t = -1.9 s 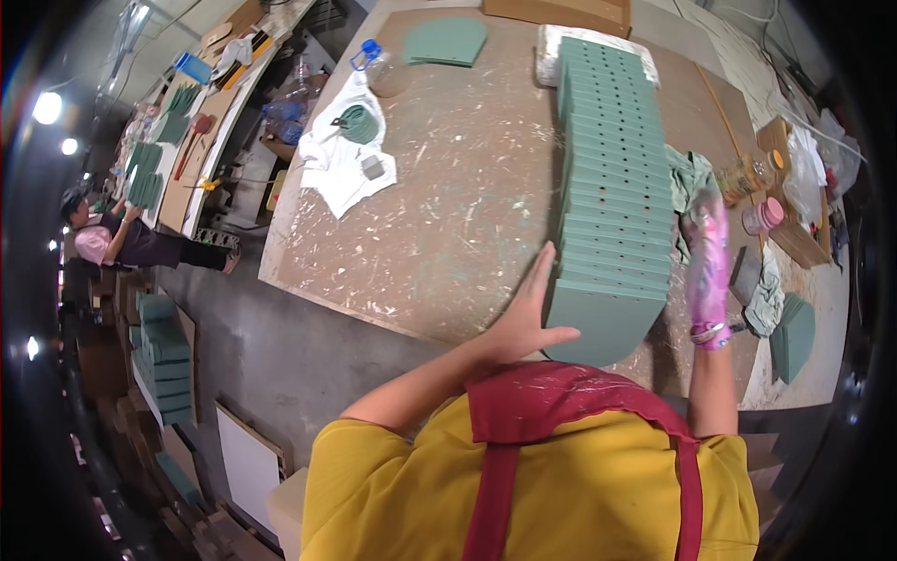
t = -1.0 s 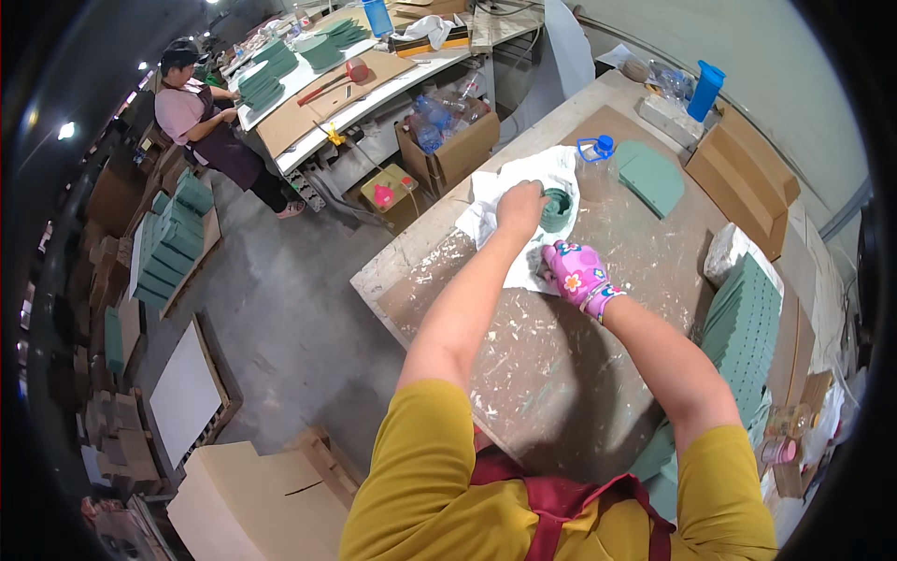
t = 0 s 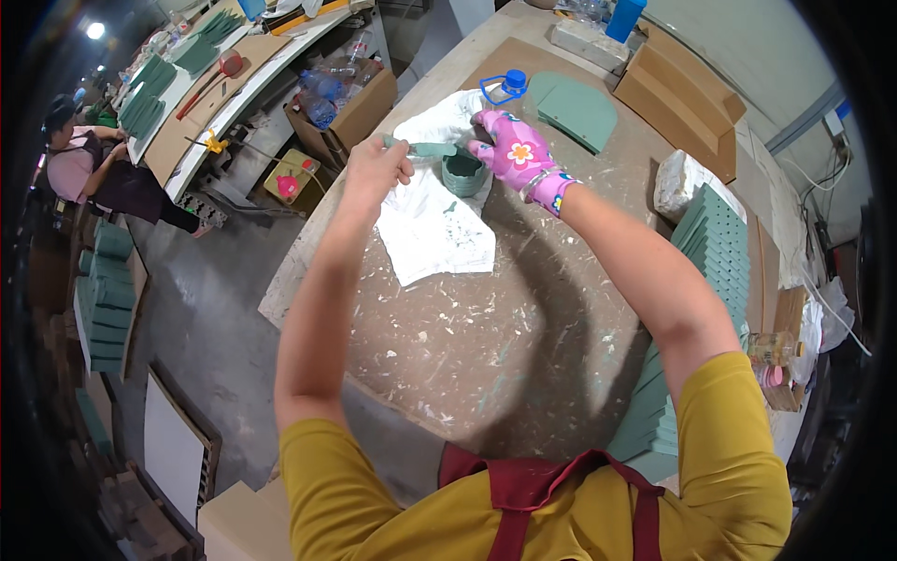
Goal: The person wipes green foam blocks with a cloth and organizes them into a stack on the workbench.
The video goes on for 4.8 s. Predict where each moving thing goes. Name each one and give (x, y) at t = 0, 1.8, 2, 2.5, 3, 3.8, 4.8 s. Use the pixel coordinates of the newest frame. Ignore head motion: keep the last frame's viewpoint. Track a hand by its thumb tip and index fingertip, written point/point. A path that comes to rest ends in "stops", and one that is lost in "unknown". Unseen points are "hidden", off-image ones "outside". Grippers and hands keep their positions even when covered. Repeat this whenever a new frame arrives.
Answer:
small green-stained sponge: (479, 137) (476, 130) (471, 140) (467, 134) (594, 250) (724, 437) (676, 445)
flat paint-covered stirring blade: (425, 149) (442, 164) (440, 161) (448, 159) stops
left hand: (408, 138)/(408, 150) (437, 167)/(433, 179) (435, 163)/(428, 175) (445, 166)/(433, 170) (539, 285)/(510, 208) (629, 450)/(624, 379) (630, 446)/(622, 377)
right hand: (471, 143)/(477, 122) (463, 130)/(476, 111) (463, 142)/(470, 120) (462, 122)/(462, 120) (773, 152)/(747, 153) (732, 433)/(733, 415) (666, 450)/(684, 432)

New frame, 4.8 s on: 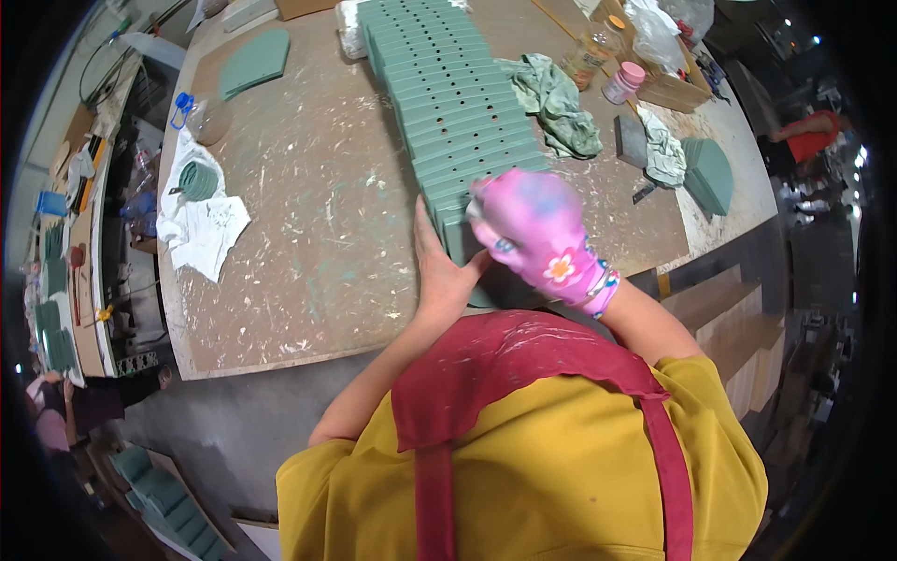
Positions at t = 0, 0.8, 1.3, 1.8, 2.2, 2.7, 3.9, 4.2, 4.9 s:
small green-stained sponge: (476, 205) (420, 191) (573, 128) (494, 158) (406, 163) hidden (408, 110) (491, 87) (389, 88)
left hand: (493, 245)/(419, 196) (494, 250)/(423, 201) (479, 258)/(414, 203) (481, 247)/(415, 193) (488, 244)/(420, 184) (488, 250)/(421, 193) (481, 263)/(419, 203) stops
right hand: (482, 219)/(484, 187) (433, 224)/(426, 190) (563, 133)/(569, 112) (503, 171)/(502, 138) (430, 201)/(417, 166) (517, 108)/(517, 84) (426, 125)/(420, 102) (491, 99)/(503, 87) (413, 111)/(403, 86)

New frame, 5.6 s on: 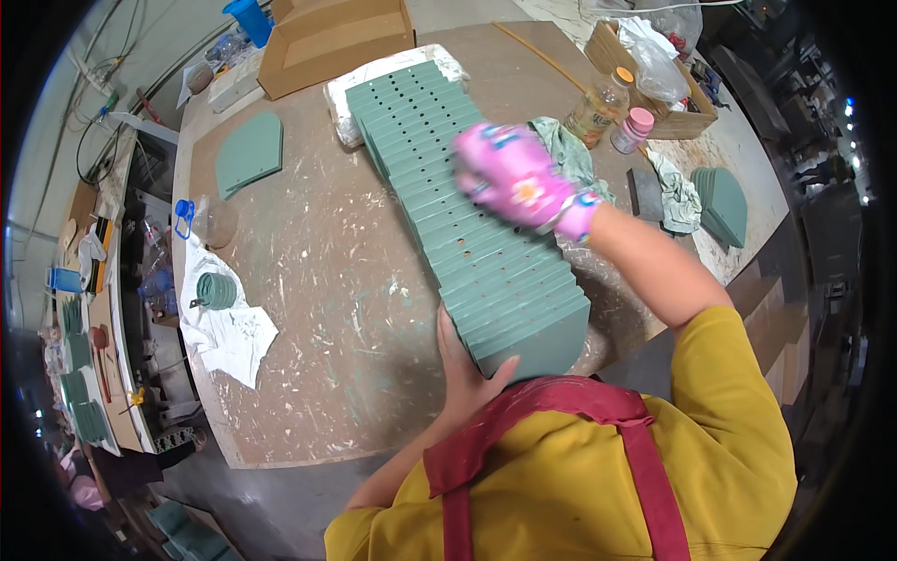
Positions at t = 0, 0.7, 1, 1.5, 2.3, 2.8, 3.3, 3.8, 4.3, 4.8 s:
small green-stained sponge: (460, 158) (431, 131) (436, 132) (394, 139) (471, 114) (414, 98) (366, 137) (421, 88) (473, 83) (489, 79)
left hand: (513, 359)/(449, 302) (514, 357)/(447, 302) (516, 359)/(446, 303) (514, 360)/(445, 303) (510, 361)/(441, 303) (362, 215)/(330, 198) (358, 145)/(382, 137) (374, 139)/(385, 146) (367, 144)/(381, 146) (364, 133)/(377, 134)
right hand: (462, 177)/(468, 163) (443, 154)/(430, 130) (443, 144)/(446, 134) (410, 160)/(407, 140) (474, 122)/(478, 107) (419, 117)/(420, 101) (377, 146)/(379, 127) (424, 93)/(426, 81) (470, 86)/(477, 76) (499, 65)/(490, 68)

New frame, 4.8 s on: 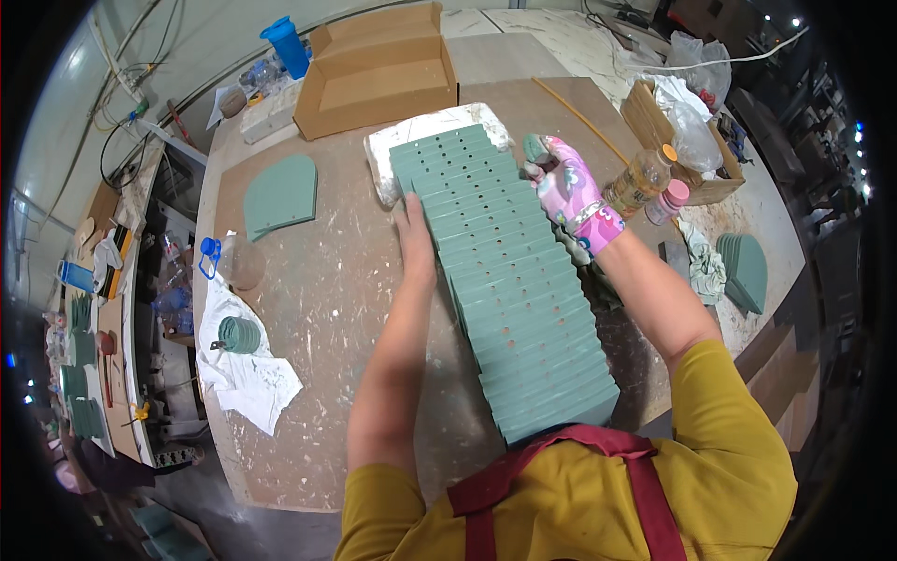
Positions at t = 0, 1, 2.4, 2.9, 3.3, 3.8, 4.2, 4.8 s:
small green-stained sponge: (535, 150) (542, 173) (494, 135) (436, 161) (443, 163) (439, 143) (490, 133) (419, 145)
right hand: (546, 136)/(537, 138) (538, 177)/(542, 156) (501, 112)/(489, 117) (443, 163)/(447, 149) (448, 169)/(449, 150) (444, 153)/(442, 134) (495, 140)/(495, 129) (422, 153)/(423, 135)

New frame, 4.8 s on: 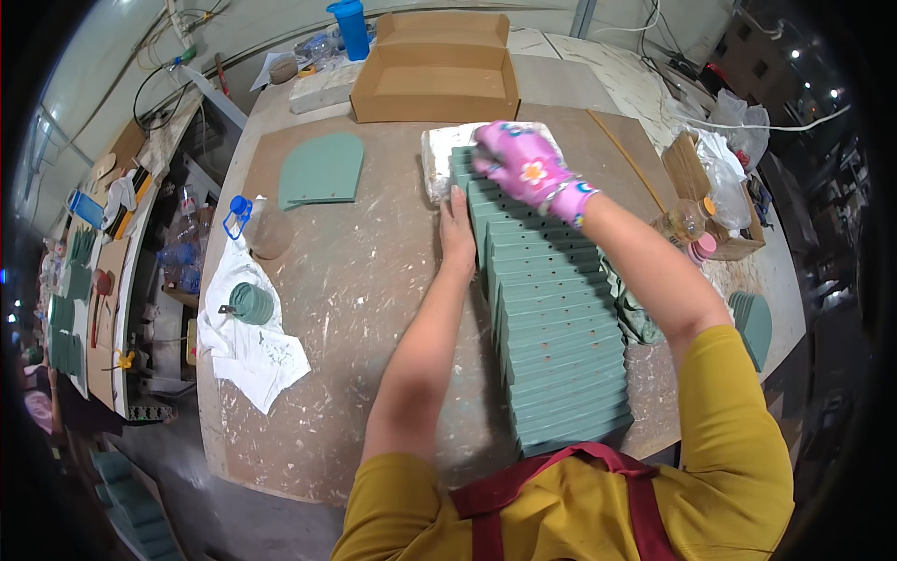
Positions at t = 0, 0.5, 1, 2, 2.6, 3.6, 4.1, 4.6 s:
small green-stained sponge: (479, 150) (456, 149) (463, 131) (531, 146) (558, 173) (483, 188) (493, 193) (590, 202)
left hand: (451, 185)/(457, 187) (456, 186)/(458, 186) (454, 186)/(458, 188) (446, 188)/(458, 186) (446, 187)/(457, 183) (462, 230)/(448, 205) (464, 232)/(450, 211) (461, 230)/(452, 220)
right hand: (481, 158)/(485, 141) (458, 152)/(463, 140) (462, 137)/(463, 115) (535, 145)/(544, 136) (557, 187)/(564, 166) (485, 205)/(483, 176) (507, 212)/(494, 184) (597, 190)/(591, 182)

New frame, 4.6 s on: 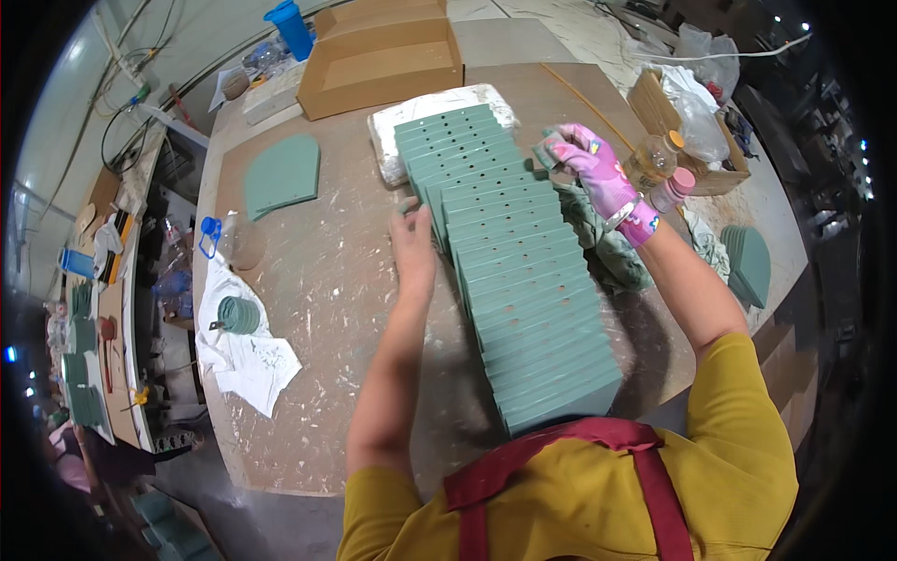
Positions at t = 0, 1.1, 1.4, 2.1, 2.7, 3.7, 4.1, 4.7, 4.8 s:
small green-stained sponge: (547, 154) (559, 150) (555, 166) (548, 158) (505, 191) (614, 255) (607, 286) (568, 228) (568, 222)
left hand: (422, 205)/(413, 197) (417, 210)/(397, 202) (473, 288)/(445, 256) (436, 213)/(425, 190) (434, 214)/(409, 193) (447, 392)/(440, 363) (542, 403)/(467, 347) stops
right hand: (551, 140)/(545, 133) (565, 134)/(557, 127) (574, 158)/(559, 155) (541, 162)/(550, 139) (508, 195)/(512, 184) (629, 245)/(617, 241) (627, 274)/(614, 270) (563, 239)/(574, 219) (566, 233)/(577, 216)

